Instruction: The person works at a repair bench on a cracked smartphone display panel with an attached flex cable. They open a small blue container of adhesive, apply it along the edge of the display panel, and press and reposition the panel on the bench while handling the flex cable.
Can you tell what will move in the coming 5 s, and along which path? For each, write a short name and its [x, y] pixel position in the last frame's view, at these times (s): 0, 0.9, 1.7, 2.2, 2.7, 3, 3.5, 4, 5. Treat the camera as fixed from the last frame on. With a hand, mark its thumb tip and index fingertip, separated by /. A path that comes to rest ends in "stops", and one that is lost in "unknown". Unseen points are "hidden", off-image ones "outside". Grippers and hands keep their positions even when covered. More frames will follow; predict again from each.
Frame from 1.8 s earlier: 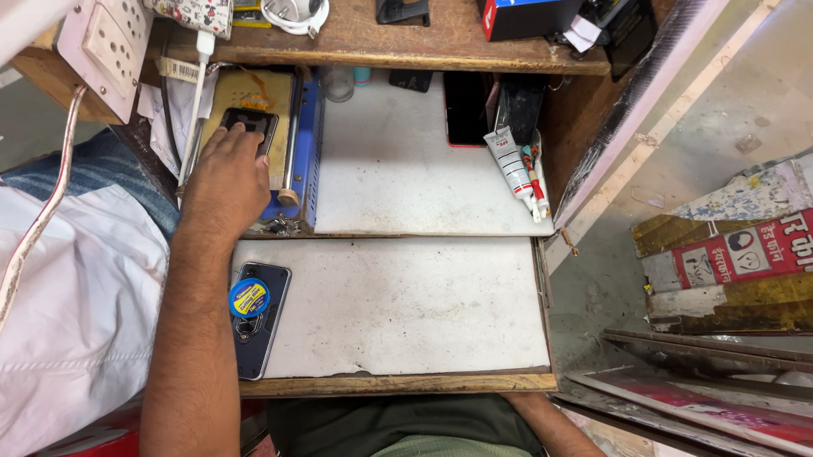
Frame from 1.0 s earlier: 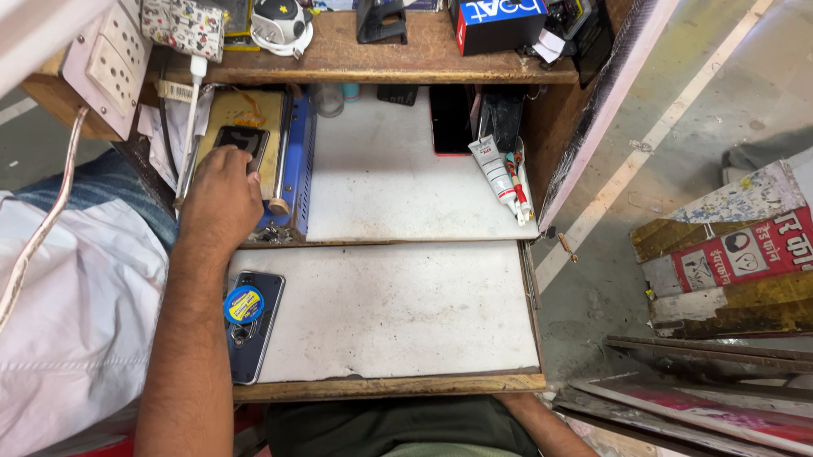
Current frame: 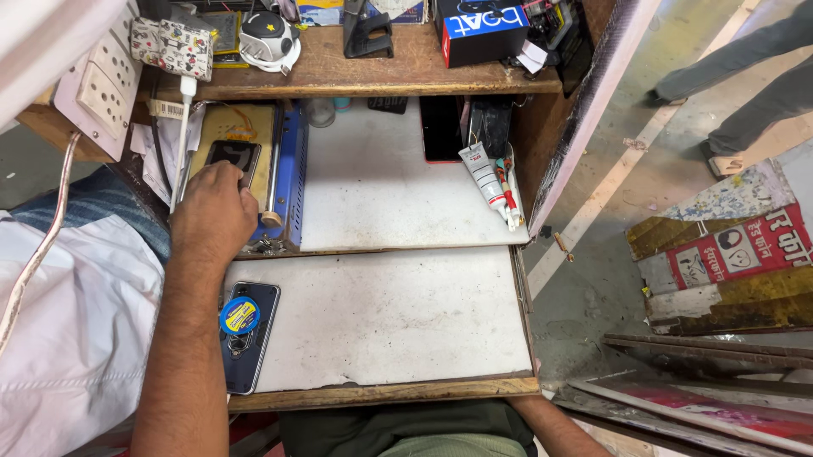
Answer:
cracked black phone display panel with orange flex cable: [227, 169] [228, 172] [213, 166] [381, 296] [429, 315] [436, 330] [429, 321] stops
small round blue container with yellow label: [239, 316] [239, 316] [239, 316] [239, 316] [239, 316] [239, 316] [245, 318] [335, 378] [367, 336]
left hand: [250, 187]/[238, 171] [245, 204]/[232, 176] [212, 206]/[204, 187] [338, 301]/[357, 288] [422, 364]/[423, 339] [304, 343]/[299, 329] [262, 318]/[234, 307] [347, 390]/[352, 358] [376, 343]/[375, 315]
right hand: [499, 317]/[476, 306] [531, 315]/[486, 303] [506, 310]/[472, 305] [583, 291]/[577, 284] [436, 316]/[433, 285] [439, 324]/[422, 302] [416, 325]/[405, 301] [406, 389]/[402, 406] [395, 349]/[399, 347]

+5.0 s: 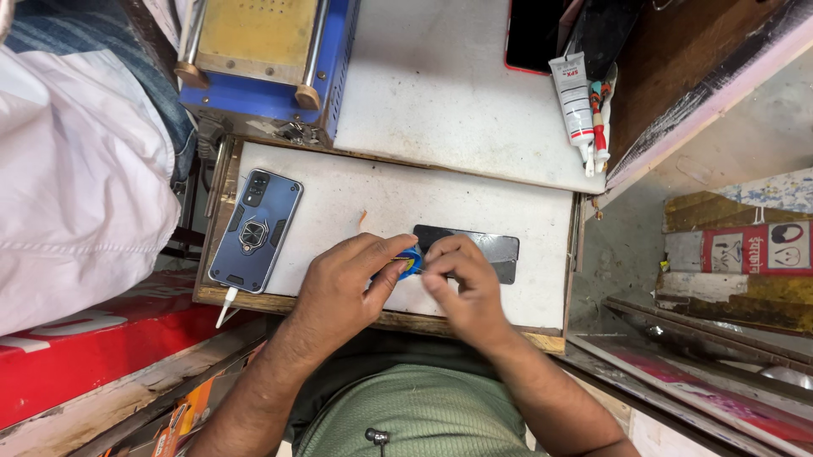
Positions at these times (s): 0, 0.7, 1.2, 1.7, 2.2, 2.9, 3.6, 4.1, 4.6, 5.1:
small round blue container with yellow label: [405, 261] [393, 290] [412, 273] [407, 270] [402, 267] [395, 265] stops
left hand: [408, 269]/[412, 238] [397, 277]/[411, 265] [436, 279]/[428, 269] [413, 265]/[412, 234] [417, 275]/[406, 239] [416, 277]/[404, 236] [417, 283]/[400, 237] [419, 284]/[398, 244] stops
right hand: [425, 278]/[427, 277] [510, 253]/[501, 252] [487, 227]/[478, 247] [444, 230]/[436, 221] [442, 235]/[432, 225] [440, 236]/[435, 227] [440, 240]/[437, 227] [440, 241]/[440, 226] [440, 243]/[445, 229] [441, 242]/[447, 230]

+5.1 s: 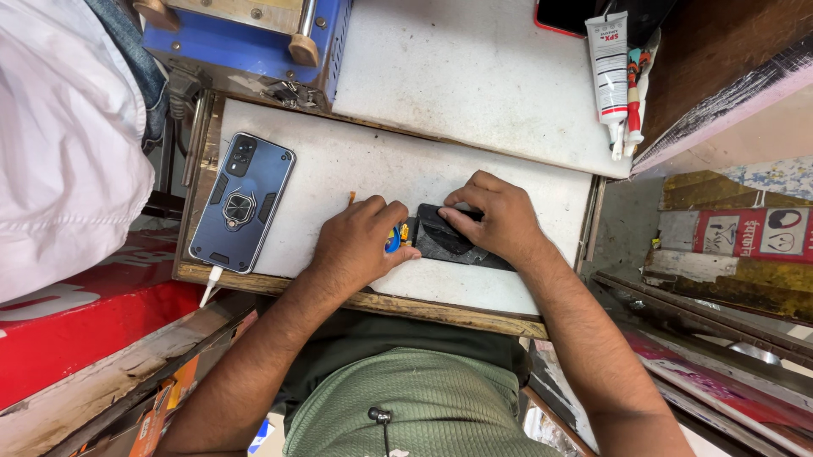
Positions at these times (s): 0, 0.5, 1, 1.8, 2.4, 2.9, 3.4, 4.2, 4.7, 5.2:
small round blue container with yellow label: [390, 239] [391, 242] [400, 252] [390, 245] stops
right hand: [443, 216]/[451, 203] [452, 198]/[461, 202] [451, 200]/[458, 201] [453, 196]/[461, 199] [457, 189]/[469, 201] [464, 180]/[476, 199] [461, 185]/[473, 200] [453, 190]/[476, 196] [468, 198]/[476, 198] [466, 201]/[484, 204]

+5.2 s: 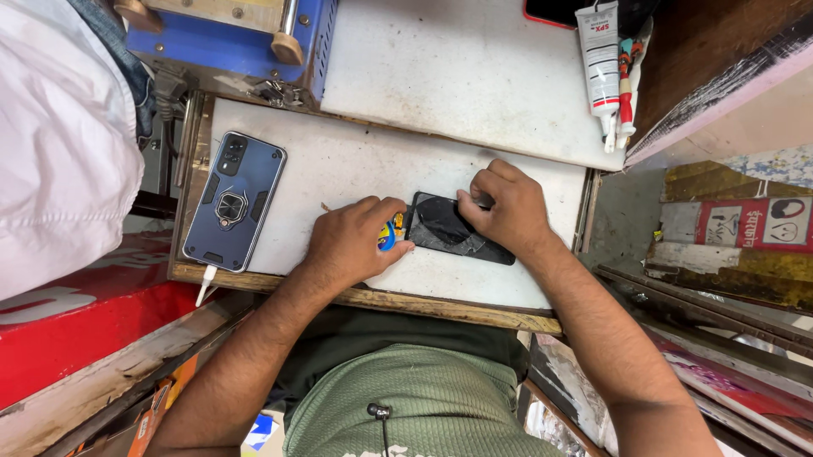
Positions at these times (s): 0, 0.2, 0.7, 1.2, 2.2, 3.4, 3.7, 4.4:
small round blue container with yellow label: [384, 236] [385, 236] [385, 235] [386, 234] [383, 232] [368, 253] stops
left hand: [410, 250]/[398, 213] [412, 250]/[399, 216] [410, 249]/[397, 218] [410, 250]/[398, 220] [408, 243]/[396, 214] [382, 251]/[378, 225] [398, 254]/[396, 201] [418, 246]/[428, 186]
right hand: [461, 196]/[479, 198] [462, 194]/[478, 197] [463, 195]/[479, 203] [469, 195]/[481, 201] [476, 195]/[486, 204] [458, 188]/[472, 192] [459, 182]/[472, 187] [490, 204]/[506, 207]

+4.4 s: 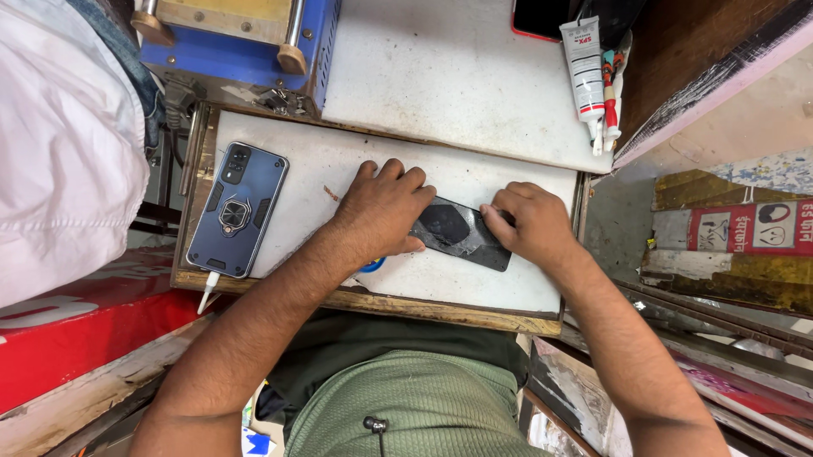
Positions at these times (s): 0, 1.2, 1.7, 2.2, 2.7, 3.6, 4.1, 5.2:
small round blue container with yellow label: [368, 259] [373, 278] [312, 269] [296, 265] [296, 265] [296, 265] [296, 265] hidden
left hand: [416, 253]/[425, 194] [383, 286]/[373, 260] [325, 282]/[316, 252] [426, 250]/[436, 186] [429, 259]/[444, 200] stops
right hand: [485, 211]/[501, 214] [419, 250]/[436, 193] [419, 249]/[437, 196] [498, 207]/[511, 214] [477, 190]/[477, 187] [486, 204]/[530, 213] [502, 198]/[532, 216] [519, 221]/[551, 240]

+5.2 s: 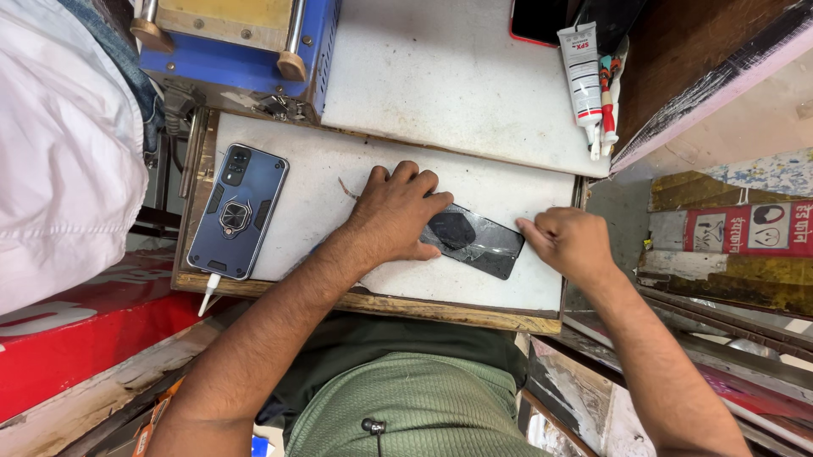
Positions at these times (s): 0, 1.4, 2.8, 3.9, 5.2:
small round blue container with yellow label: hidden [346, 269] [287, 255] [287, 255] [341, 217]
left hand: [433, 259]/[443, 199] [371, 296]/[369, 267] [428, 256]/[453, 201] [426, 260]/[450, 203] [378, 247]/[372, 209]
right hand: [518, 223]/[549, 242] [425, 253]/[449, 198] [526, 228]/[525, 239] [507, 212]/[538, 235] [441, 257]/[457, 203]

